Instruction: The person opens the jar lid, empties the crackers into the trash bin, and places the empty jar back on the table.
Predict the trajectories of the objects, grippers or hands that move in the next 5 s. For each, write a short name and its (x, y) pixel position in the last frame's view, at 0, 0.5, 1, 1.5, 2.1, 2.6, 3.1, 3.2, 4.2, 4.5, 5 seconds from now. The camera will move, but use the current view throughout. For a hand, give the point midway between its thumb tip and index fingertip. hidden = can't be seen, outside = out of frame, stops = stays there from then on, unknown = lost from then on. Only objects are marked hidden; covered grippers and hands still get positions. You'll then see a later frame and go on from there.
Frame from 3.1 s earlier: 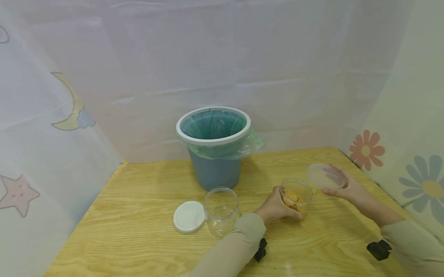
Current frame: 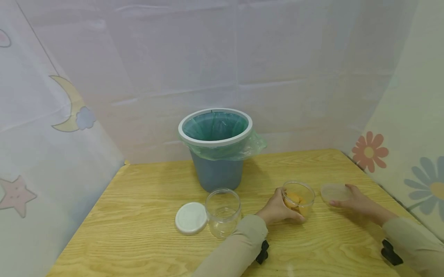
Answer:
clear plastic jar: (298, 199) (298, 200) (298, 199) (298, 202) (293, 195) (273, 179) (254, 174) (249, 173) (215, 170) (206, 170) (195, 165)
translucent round lid: (336, 194) (335, 195) (337, 198) (337, 204) stops
round orange crackers: (295, 202) (295, 202) (295, 202) (294, 206) (290, 198) (271, 184) (254, 179) (249, 179) (218, 177) (210, 175) (199, 170)
left hand: (300, 204) (300, 203) (301, 205) (302, 209) (299, 200) (279, 185) (260, 179) (254, 178) (219, 173) (210, 171) (200, 167)
right hand: (346, 192) (346, 195) (347, 200) (349, 189) (346, 157) (332, 146) (313, 144) (310, 143) (284, 133) (275, 131) (266, 127)

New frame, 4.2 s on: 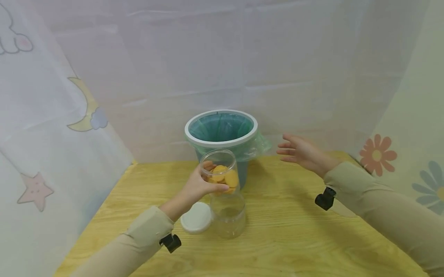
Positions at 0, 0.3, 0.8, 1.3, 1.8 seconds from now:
clear plastic jar: (220, 171) (212, 170) (201, 165) (191, 156) (185, 153)
round orange crackers: (223, 177) (215, 175) (204, 170) (195, 164) (188, 160)
left hand: (224, 173) (215, 172) (206, 167) (196, 159) (192, 158)
right hand: (290, 134) (281, 133) (272, 128) (262, 125) (259, 122)

